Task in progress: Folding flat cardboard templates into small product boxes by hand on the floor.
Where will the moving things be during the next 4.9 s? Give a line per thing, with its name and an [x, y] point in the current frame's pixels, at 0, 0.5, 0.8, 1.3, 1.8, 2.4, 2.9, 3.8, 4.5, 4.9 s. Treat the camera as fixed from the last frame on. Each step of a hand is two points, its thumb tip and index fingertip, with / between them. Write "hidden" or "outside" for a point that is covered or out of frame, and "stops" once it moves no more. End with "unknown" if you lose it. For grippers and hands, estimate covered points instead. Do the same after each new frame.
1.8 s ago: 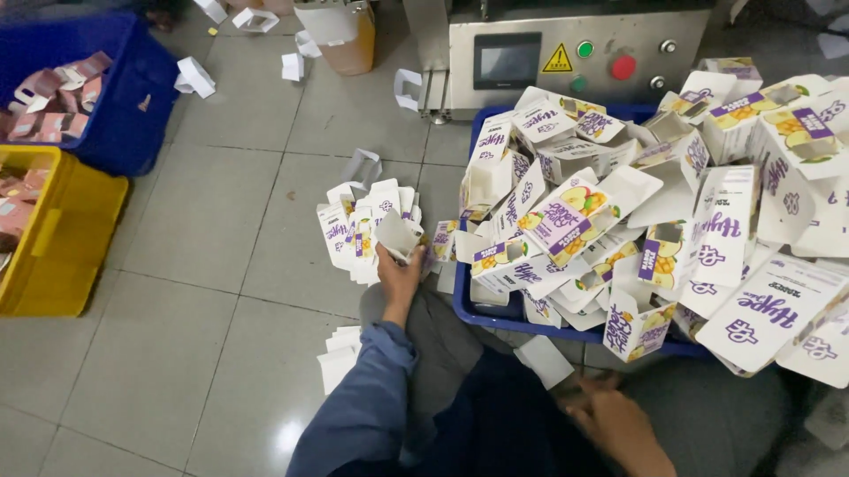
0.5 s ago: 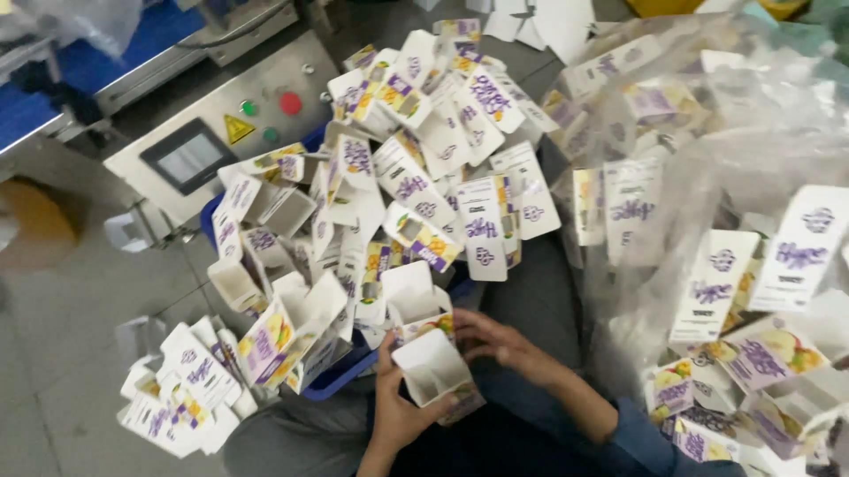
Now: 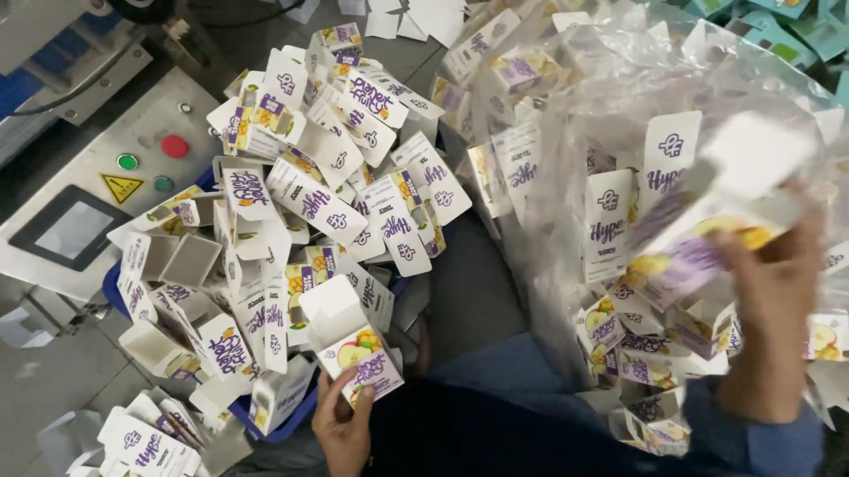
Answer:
white and purple fruit-print box: [353, 344] [321, 395] [296, 446] [289, 456] [315, 440] [325, 430] [326, 414] [303, 427] [310, 428] [320, 428]
white cardboard insert: hidden hidden hidden hidden [475, 309] [498, 294] [390, 375] hidden hidden hidden
left hand: [372, 392]/[357, 372] [369, 418]/[321, 393] [345, 443]/[298, 441] [339, 455]/[292, 452] [352, 435]/[309, 432] [360, 427]/[317, 420] [359, 421]/[320, 409] [350, 419]/[308, 425] [350, 417]/[308, 432] [360, 425]/[322, 424]
right hand: [711, 246]/[744, 200] [686, 222]/[686, 237] [420, 362]/[411, 345] [420, 344]/[410, 337] [489, 290]/[478, 284] [521, 307]/[504, 282] [422, 373]/[400, 359] [351, 410]/[319, 413] [354, 416]/[351, 410] [363, 418]/[351, 419]

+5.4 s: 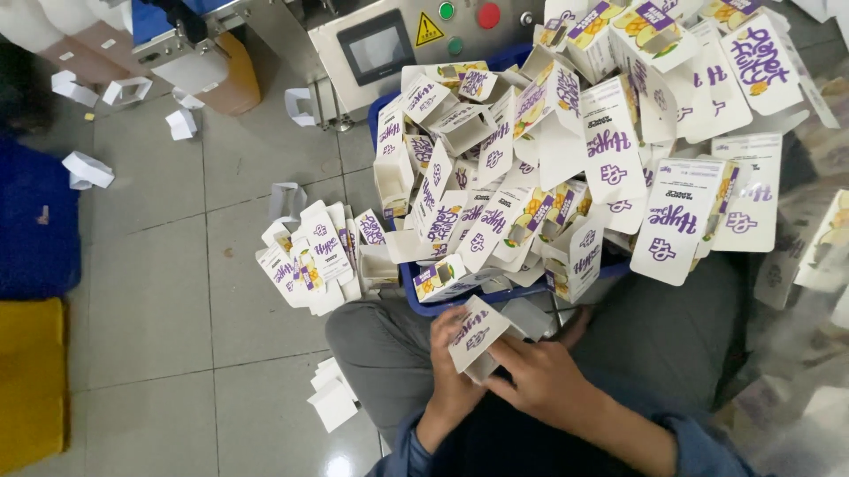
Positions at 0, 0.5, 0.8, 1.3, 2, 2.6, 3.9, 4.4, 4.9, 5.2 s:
white and purple fruit-print box: [478, 339] [602, 329] [568, 340] [344, 295] [357, 264] stops
white and purple fruit-print box: [375, 248] [375, 248] [370, 248] [260, 347] [393, 336] [410, 332] [478, 323] [483, 317] [464, 314] [450, 323]
white cardboard insert: hidden hidden hidden hidden [523, 320] [565, 334] hidden hidden hidden hidden
left hand: [493, 356]/[468, 319] [384, 297]/[349, 258] [380, 284]/[361, 254] [312, 332]/[271, 334] [447, 336]/[406, 321] [458, 340]/[424, 321] [490, 338]/[478, 300] [487, 332]/[471, 300] [479, 325]/[456, 298] [466, 358]/[443, 296]
right hand: [487, 382]/[483, 335] [615, 378]/[594, 329] [580, 384]/[555, 336] [374, 313]/[364, 310] [525, 316]/[532, 308] [574, 319]/[570, 314] [501, 356]/[485, 323] [495, 333]/[477, 310] [481, 330]/[470, 309] [475, 335]/[473, 317]

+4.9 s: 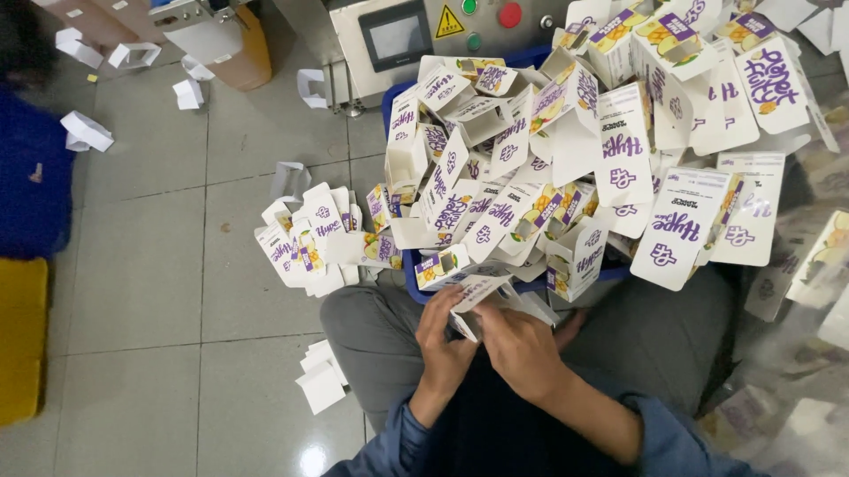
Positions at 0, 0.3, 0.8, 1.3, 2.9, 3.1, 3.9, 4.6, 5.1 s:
white and purple fruit-print box: [366, 248] [366, 248] [360, 254] [375, 277] hidden hidden hidden hidden hidden
white and purple fruit-print box: [480, 305] [479, 307] [526, 313] [461, 288] hidden hidden hidden hidden hidden
white cardboard insert: hidden hidden hidden hidden hidden hidden hidden [540, 348] [526, 400]
left hand: [483, 321]/[464, 292] [469, 352]/[451, 288] [365, 257]/[356, 259] [393, 310]/[391, 288] [476, 349]/[472, 340] [464, 346]/[461, 337] [464, 349]/[461, 338] [458, 224]/[423, 168] [461, 224]/[441, 181]
right hand: [487, 326]/[477, 303] [481, 330]/[480, 312] [536, 336]/[541, 317] [464, 338]/[440, 307] unknown

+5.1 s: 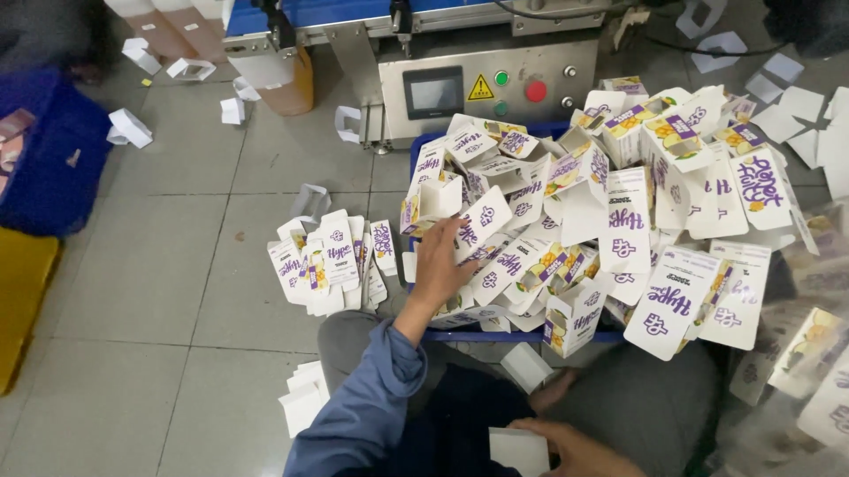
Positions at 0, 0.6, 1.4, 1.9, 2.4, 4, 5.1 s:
white and purple fruit-print box: [480, 225] [466, 327] [477, 360] [472, 370] [465, 371] hidden hidden
white cardboard insert: [519, 450] [587, 342] [482, 356] hidden hidden hidden hidden
white cardboard insert: [527, 367] [527, 367] hidden hidden hidden [534, 368] [353, 369]
left hand: [477, 266]/[465, 224] [467, 370]/[466, 294] [470, 389]/[478, 320] [463, 393]/[472, 325] [461, 391]/[463, 325] [526, 369]/[507, 355] [343, 366]/[330, 352]
right hand: outside/[505, 433] [605, 386]/[604, 331] [497, 388]/[466, 368] [499, 395]/[464, 382] [477, 386]/[472, 383] [790, 465]/[834, 442] [553, 330]/[602, 293]

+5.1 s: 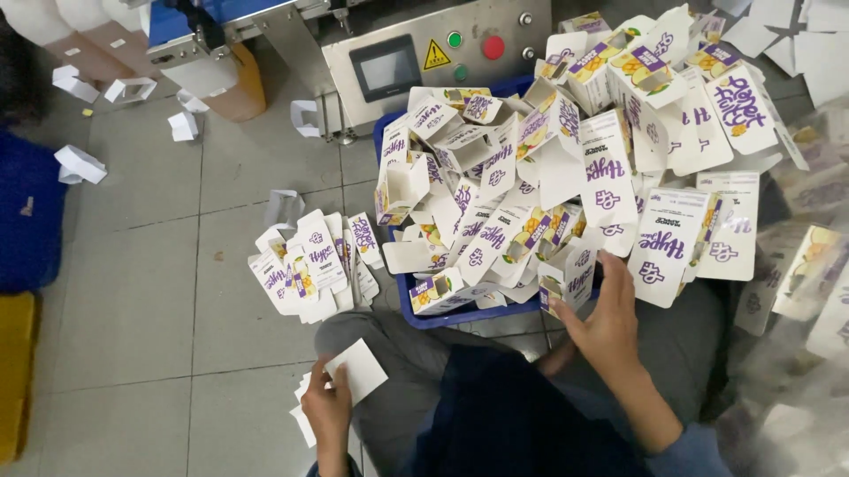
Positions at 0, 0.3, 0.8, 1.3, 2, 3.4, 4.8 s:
white and purple fruit-print box: [566, 277] [579, 280] [367, 379] [359, 389] [417, 323] [463, 308] hidden
left hand: [346, 369]/[330, 356] [352, 363]/[301, 348] [400, 409]/[355, 361] [368, 412]/[317, 372] [444, 351]/[395, 296] [470, 315]/[431, 295] [457, 333]/[427, 310]
right hand: [553, 301]/[599, 254] [566, 299]/[623, 246] [426, 378]/[419, 316] [361, 382]/[343, 355] [430, 386]/[414, 362] [472, 345]/[465, 312] unknown

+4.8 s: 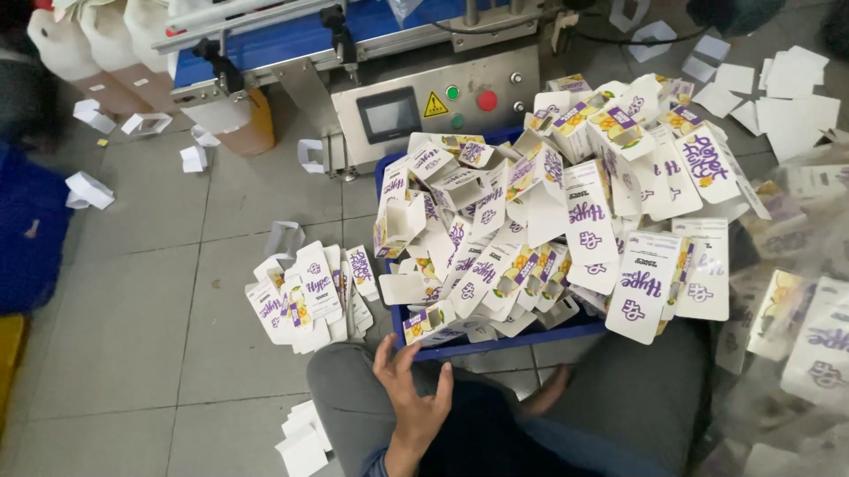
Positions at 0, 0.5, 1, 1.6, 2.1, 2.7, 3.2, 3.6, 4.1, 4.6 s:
white and purple fruit-print box template: [317, 278] [311, 290] [309, 285] [310, 312] [426, 347] [463, 331] [453, 367] [491, 375] [478, 351] [483, 381]
left hand: [447, 367]/[418, 343] [331, 330]/[307, 318] [343, 305]/[296, 308] [286, 348]/[295, 336] [471, 387]/[407, 310] [449, 363]/[446, 336] [450, 381]/[447, 336] [479, 403]/[458, 323] [486, 357]/[433, 302] [475, 352]/[474, 333]

